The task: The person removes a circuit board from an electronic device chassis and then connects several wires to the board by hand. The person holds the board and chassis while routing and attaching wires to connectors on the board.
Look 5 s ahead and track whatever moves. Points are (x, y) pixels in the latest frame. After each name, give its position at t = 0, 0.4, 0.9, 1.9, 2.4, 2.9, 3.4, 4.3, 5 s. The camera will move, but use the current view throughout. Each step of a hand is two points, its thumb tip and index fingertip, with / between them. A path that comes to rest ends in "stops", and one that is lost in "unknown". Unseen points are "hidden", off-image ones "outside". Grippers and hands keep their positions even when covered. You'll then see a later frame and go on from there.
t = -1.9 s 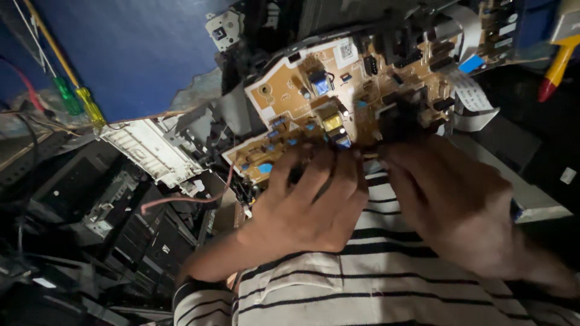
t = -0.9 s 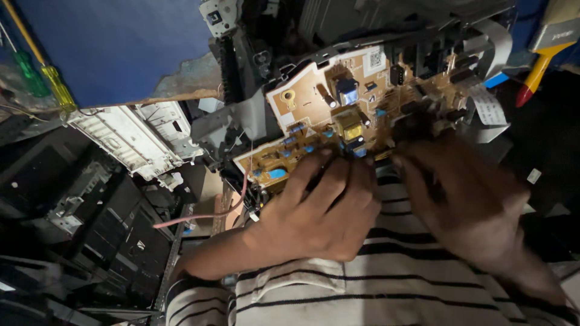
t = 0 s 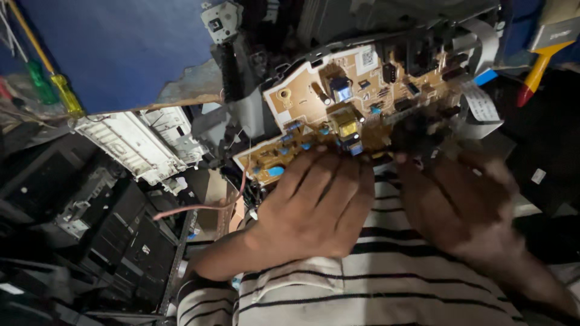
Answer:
brown circuit board: (352, 112) (338, 113) (327, 112) (344, 103) (346, 98) (349, 90) (349, 82) (365, 77) (367, 78)
black and gray device chassis: (308, 36) (303, 35) (312, 29) (312, 25) (309, 20) (293, 23) (261, 32) (257, 44) (254, 53)
left hand: (353, 188)/(361, 158) (350, 181)/(357, 160) (359, 179)/(370, 156) (367, 172)/(378, 153) (374, 170)/(378, 157) (373, 160)/(373, 153) (375, 159)/(379, 147) (387, 162)/(385, 147) (386, 163)/(385, 150)
right hand: (414, 165)/(404, 156) (395, 156)/(411, 151) (394, 150)/(405, 139) (419, 122)/(416, 121) (422, 136)/(419, 126) (418, 108)/(430, 107) (435, 109)/(421, 110) (435, 106)/(440, 108) (442, 97)/(437, 93)

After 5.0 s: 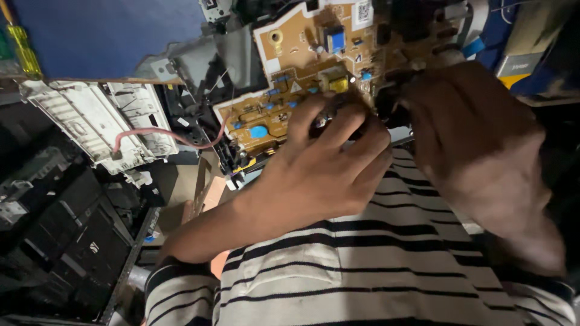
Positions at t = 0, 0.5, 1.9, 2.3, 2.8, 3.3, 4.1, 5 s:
brown circuit board: (350, 72) (353, 72) (355, 60) (353, 55) (353, 55) (352, 55) (342, 63) (332, 67)
black and gray device chassis: (240, 32) (244, 36) (245, 43) (245, 45) (245, 46) (246, 49) (226, 49) (221, 50)
left hand: (361, 160)/(361, 148) (367, 165)/(367, 152) (365, 145)/(375, 127) (362, 142)/(375, 123) (360, 136)/(369, 123) (364, 144)/(360, 139) (367, 142)/(375, 107) (347, 129)/(361, 104)
right hand: (418, 97)/(414, 92) (410, 103)/(415, 95) (429, 103)/(413, 86) (434, 96)/(398, 74) (428, 94)/(407, 75) (413, 94)/(375, 68) (425, 92)/(402, 74) (417, 112)/(404, 80)

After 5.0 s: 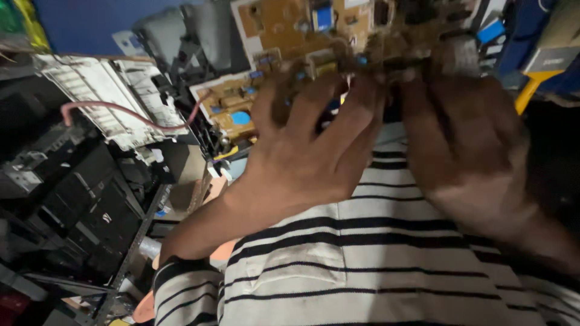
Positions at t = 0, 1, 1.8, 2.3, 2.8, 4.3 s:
brown circuit board: (335, 54) (310, 59) (297, 53) (299, 57) (301, 55) (312, 59)
black and gray device chassis: (213, 32) outside outside outside outside outside
white ribbon cable: (464, 58) (464, 58) (469, 68) outside outside outside
purple wire bundle with black connector: hidden (409, 81) (409, 81) (409, 81) (409, 81) (407, 109)
left hand: (348, 124)/(364, 98) (358, 135)/(365, 81) (344, 133)/(354, 89) (344, 138)/(355, 88) (351, 137)/(365, 88) (364, 142)/(372, 90)
right hand: (428, 110)/(416, 73) (412, 155)/(453, 114) (467, 79)/(477, 64) (453, 7)/outside outside (386, 141)/(412, 140)

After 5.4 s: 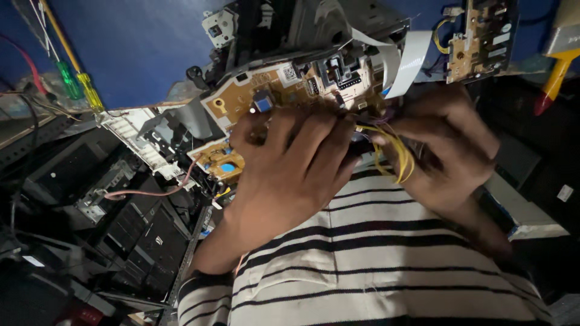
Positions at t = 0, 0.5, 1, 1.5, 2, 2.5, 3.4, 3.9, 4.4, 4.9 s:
brown circuit board: (294, 101) (293, 94) (300, 86) (294, 73) (302, 66) (299, 69) (300, 72) (295, 77) (291, 90) (291, 100)
black and gray device chassis: (290, 36) (287, 33) (276, 30) (265, 29) (256, 31) (259, 29) (258, 34) (258, 38) (269, 36) (281, 37)
yellow wire bundle with orange connector: (395, 154) (382, 152) (382, 152) (383, 143) (385, 135) (386, 126) (374, 164) (359, 148) (367, 159) (367, 159)
purple wire bundle with black connector: (376, 120) (376, 120) (377, 103) (377, 101) (378, 98) (379, 95) (371, 114) (366, 120) (358, 131) hidden
left hand: (350, 159)/(343, 122) (353, 156)/(344, 121) (358, 153)/(346, 120) (365, 146)/(348, 115) (368, 145)/(351, 110) (365, 146)/(351, 109) (352, 131)/(352, 106) (347, 127)/(355, 108) (338, 136)/(345, 114) (347, 138)/(350, 114)
right hand: (370, 140)/(393, 120) (370, 142)/(375, 109) (404, 136)/(395, 129) (386, 133)/(384, 107) (396, 132)/(415, 90) (414, 126)/(426, 101) (383, 115)/(393, 104) (377, 119)/(389, 106) (365, 115)/(374, 110) (356, 109)/(365, 104)

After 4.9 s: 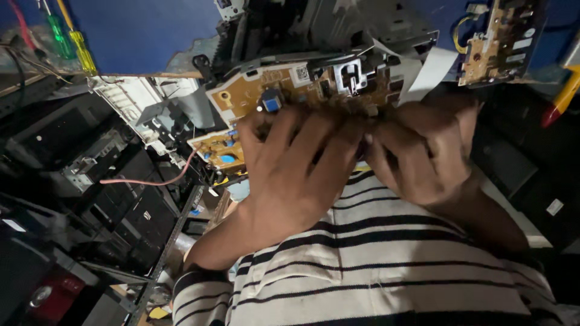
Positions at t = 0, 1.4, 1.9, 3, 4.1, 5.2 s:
brown circuit board: (299, 98) (295, 90) (292, 82) (286, 72) (293, 74) (297, 74)
black and gray device chassis: (295, 32) (302, 29) (290, 27) (272, 32) (282, 29) (281, 30)
yellow wire bundle with orange connector: (362, 167) (362, 167) (362, 167) (362, 167) (372, 158) (375, 120)
purple wire bundle with black connector: hidden (368, 144) (391, 125) (391, 125) (368, 114) (388, 121)
left hand: (351, 141)/(357, 119) (345, 124)/(351, 108) (352, 116)/(354, 104) (358, 106)/(353, 97) (337, 131)/(357, 115) (346, 135)/(361, 123)
right hand: (363, 113)/(373, 110) (365, 127)/(376, 122) (444, 108)/(446, 100) (424, 115)/(427, 117) (373, 124)/(372, 115) (352, 152)/(377, 146)

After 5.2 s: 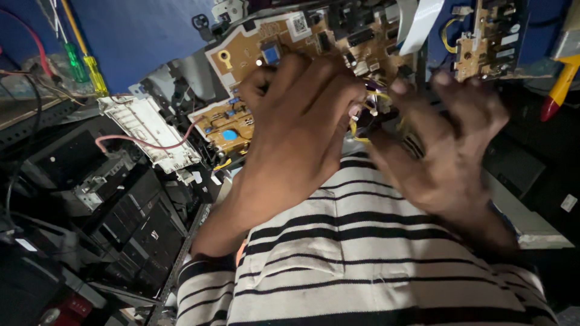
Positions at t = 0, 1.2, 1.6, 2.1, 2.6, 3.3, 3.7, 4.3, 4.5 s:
brown circuit board: (295, 50) (298, 58) (298, 59) (297, 59) (297, 62) (298, 65) stops
black and gray device chassis: (276, 5) outside stops
yellow wire bundle with orange connector: (376, 104) (434, 92) (429, 86) (420, 90) (417, 88) (434, 84) (448, 88) (446, 85) (444, 83)
left hand: (347, 112)/(361, 94) (354, 116)/(360, 99) (357, 120)/(358, 103) (390, 134)/(364, 104) (376, 137)/(362, 102) (347, 125)/(359, 113) (349, 129)/(358, 111) stops
right hand: (355, 138)/(380, 129) (433, 144)/(432, 136) (430, 131)/(435, 122) (411, 152)/(409, 145) (406, 131)/(407, 120) (466, 122)/(454, 120) (502, 118)/(495, 97) (475, 110)/(480, 101) (467, 110)/(473, 97)

